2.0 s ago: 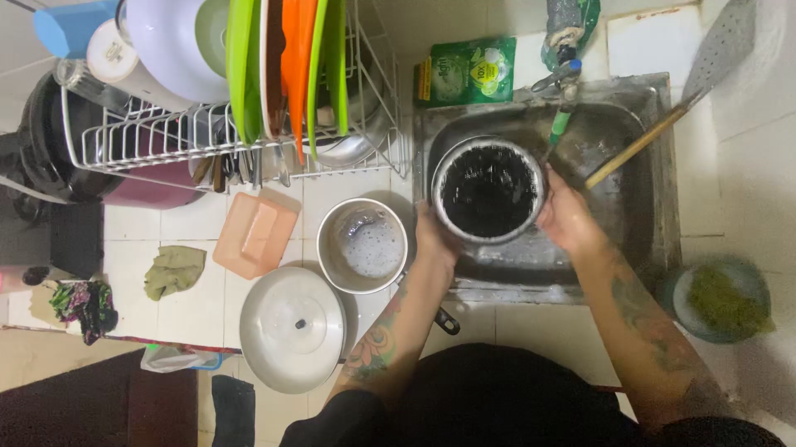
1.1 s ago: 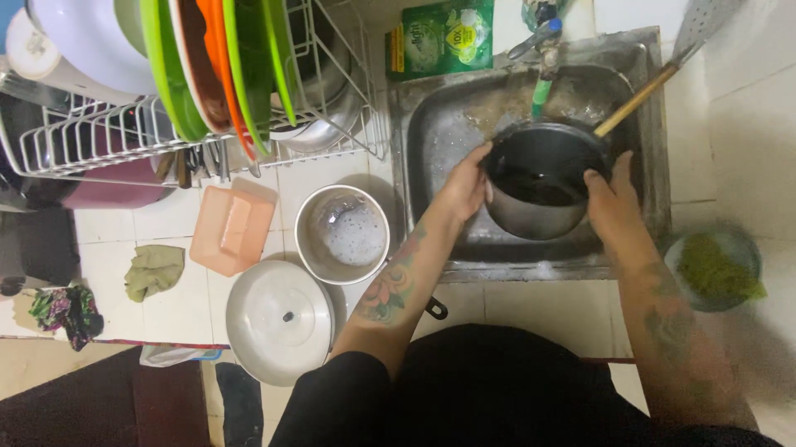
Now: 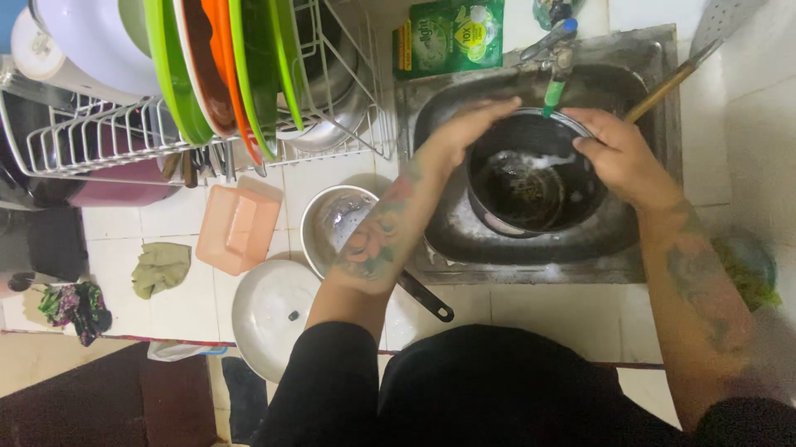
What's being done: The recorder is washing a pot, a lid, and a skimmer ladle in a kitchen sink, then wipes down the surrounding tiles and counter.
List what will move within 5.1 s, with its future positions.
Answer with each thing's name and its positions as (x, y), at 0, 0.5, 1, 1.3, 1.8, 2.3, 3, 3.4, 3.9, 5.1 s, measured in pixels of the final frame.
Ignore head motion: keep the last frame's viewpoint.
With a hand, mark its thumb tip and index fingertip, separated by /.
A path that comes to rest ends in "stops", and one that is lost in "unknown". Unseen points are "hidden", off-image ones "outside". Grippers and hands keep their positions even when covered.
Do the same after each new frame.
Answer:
metal pot with black interior: (537, 171) (554, 177) (555, 169) (520, 173) (520, 157) (522, 183) (536, 176) (484, 168) (472, 172) (510, 146)
left hand: (515, 102)/(499, 105) (530, 111)/(542, 117) (543, 96)/(541, 106) (494, 130)/(486, 141) (476, 154)/(455, 136) (475, 166)/(469, 169) (499, 156)/(490, 157) (480, 205)/(427, 152) (481, 215)/(422, 179) (489, 140)/(447, 128)
right hand: (576, 141)/(564, 115) (597, 139)/(588, 114) (582, 126)/(575, 116) (523, 124)/(510, 113) (503, 109)/(512, 90) (529, 134)/(541, 124) (539, 125)/(546, 115) (528, 141)/(532, 125) (521, 148)/(531, 125) (557, 116)/(557, 109)

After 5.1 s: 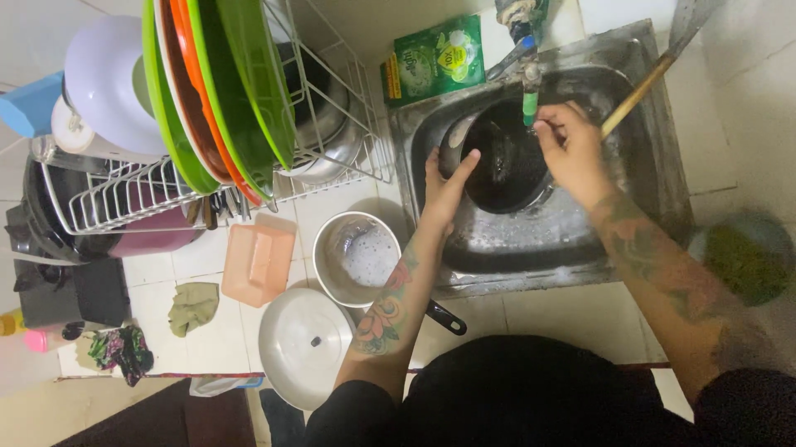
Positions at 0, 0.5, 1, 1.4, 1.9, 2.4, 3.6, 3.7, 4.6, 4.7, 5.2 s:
metal pot with black interior: (498, 158) (499, 143) (507, 144) (504, 145) (526, 180) (519, 160) (492, 167) (493, 170) (424, 270) (403, 280) (113, 328)
left hand: (474, 155)/(437, 148) (468, 152)/(431, 144) (498, 182)/(445, 169) (490, 172)/(437, 160) (490, 158)/(479, 148) (464, 145)/(474, 151) (446, 184)/(461, 173) (452, 199)/(464, 192) (353, 334)/(404, 292) (343, 356)/(366, 296) (166, 421)/(56, 366)
right hand: (538, 124)/(538, 117) (488, 209)/(476, 172) (511, 215)/(509, 209) (496, 210)/(491, 199) (514, 188)/(502, 173) (484, 213)/(478, 189) (535, 207)/(534, 183) (549, 201)/(553, 181) (449, 345)/(444, 337) (439, 353)/(423, 358) (542, 318)/(547, 307)

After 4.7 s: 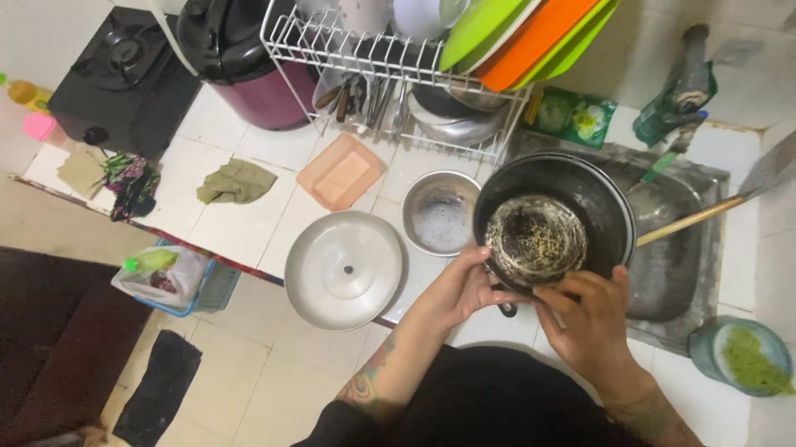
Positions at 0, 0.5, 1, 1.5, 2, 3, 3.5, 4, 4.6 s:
metal pot with black interior: (552, 225) (407, 89) outside outside stops
peach rectangular plastic container: (341, 173) (341, 173) (341, 173) (341, 173) (348, 182) (633, 253) (627, 223) (610, 235) (621, 222)
left hand: (488, 248)/(505, 225) (378, 186)/(299, 96) outside (395, 59)/outside (360, 198)/(365, 192) (628, 248)/(648, 224) (632, 211)/(639, 203) (625, 214)/(629, 204) (585, 207)/(595, 198)
right hand: (535, 304)/(542, 290) (627, 323)/(643, 311) (627, 322)/(635, 317) (623, 320)/(630, 313) (608, 314)/(613, 308) (654, 316)/(661, 319) (690, 244)/(698, 235) (655, 228)/(645, 221) (685, 235)/(681, 226)

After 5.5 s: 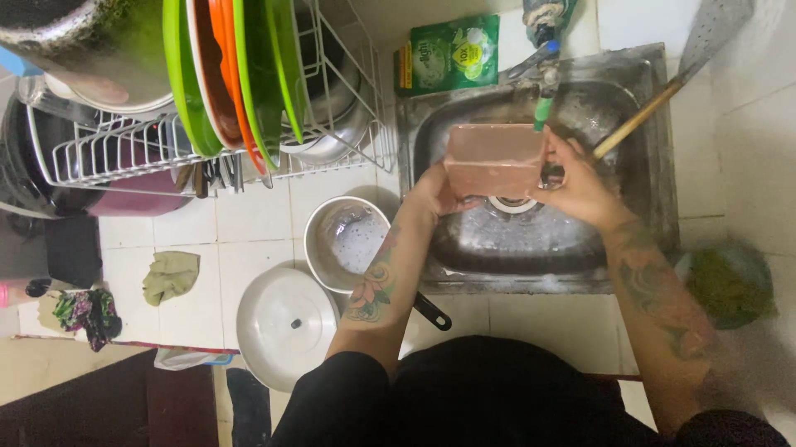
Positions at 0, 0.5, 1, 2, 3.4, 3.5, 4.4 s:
peach rectangular plastic container: (496, 160) (540, 176) (569, 175) (526, 171) (520, 168) (520, 173) (509, 155)
left hand: (455, 146)/(478, 157) (497, 172)/(506, 152) (540, 139)/(532, 137) (494, 137)/(503, 146) (507, 159)/(473, 149) (507, 156)/(471, 137) (481, 170)/(459, 139)
right hand: (525, 196)/(544, 125) (605, 184)/(618, 150) (605, 191)/(624, 155) (554, 142)/(561, 138) (532, 133)/(532, 126) (521, 140)/(518, 133) (540, 171)/(537, 161)

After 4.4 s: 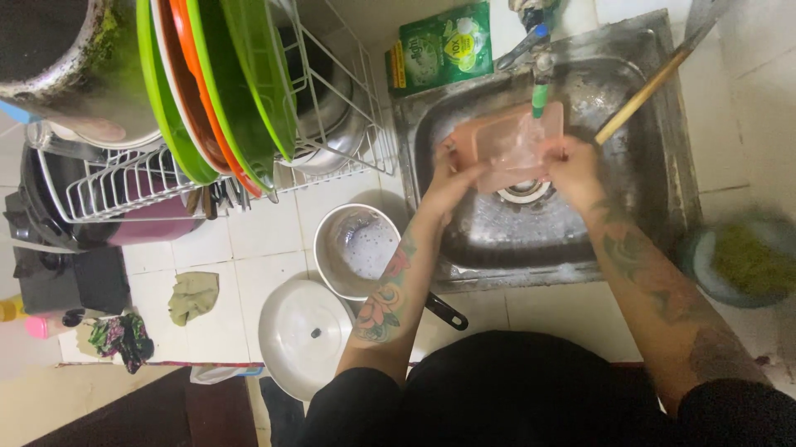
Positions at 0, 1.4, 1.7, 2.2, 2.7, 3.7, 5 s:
peach rectangular plastic container: (510, 147) (521, 136) (523, 172) (539, 140) (517, 135) (547, 162) (432, 207)
left hand: (483, 166)/(457, 136) (486, 160)/(489, 157) (505, 160)/(462, 119) (514, 128)/(523, 117) (479, 142)/(480, 139) (489, 170)/(506, 185) (398, 247)/(353, 212)
right hand: (545, 159)/(540, 149) (505, 182)/(506, 161) (546, 156)/(534, 148) (572, 110)/(569, 95) (562, 119)/(557, 106) (545, 229)/(520, 214) (540, 255)/(546, 227)

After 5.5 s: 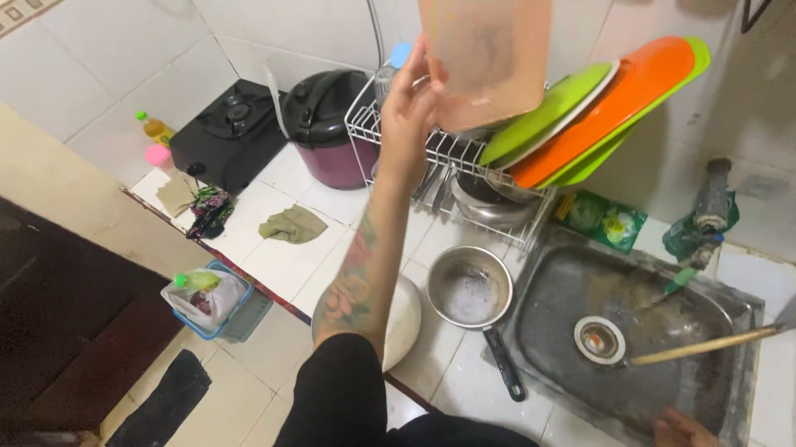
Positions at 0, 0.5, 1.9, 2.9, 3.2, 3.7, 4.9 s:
peach rectangular plastic container: (485, 60) (519, 20) hidden hidden hidden hidden hidden
small saucepan with black handle: (470, 287) (470, 287) (651, 334) (660, 332) (653, 350) (630, 336) (582, 327)
left hand: (441, 88)/(420, 40) (469, 46)/outside (607, 337)/(609, 325) (631, 309)/(634, 320) (611, 306)/(621, 337) (627, 304)/(601, 290) (558, 273)/(560, 285)
right hand: (672, 425)/(678, 417) (640, 420)/(644, 411) (677, 417)/(694, 404) (656, 413)/(667, 407) (645, 413)/(657, 409) (645, 399)/(657, 391) (664, 379)/(673, 370)

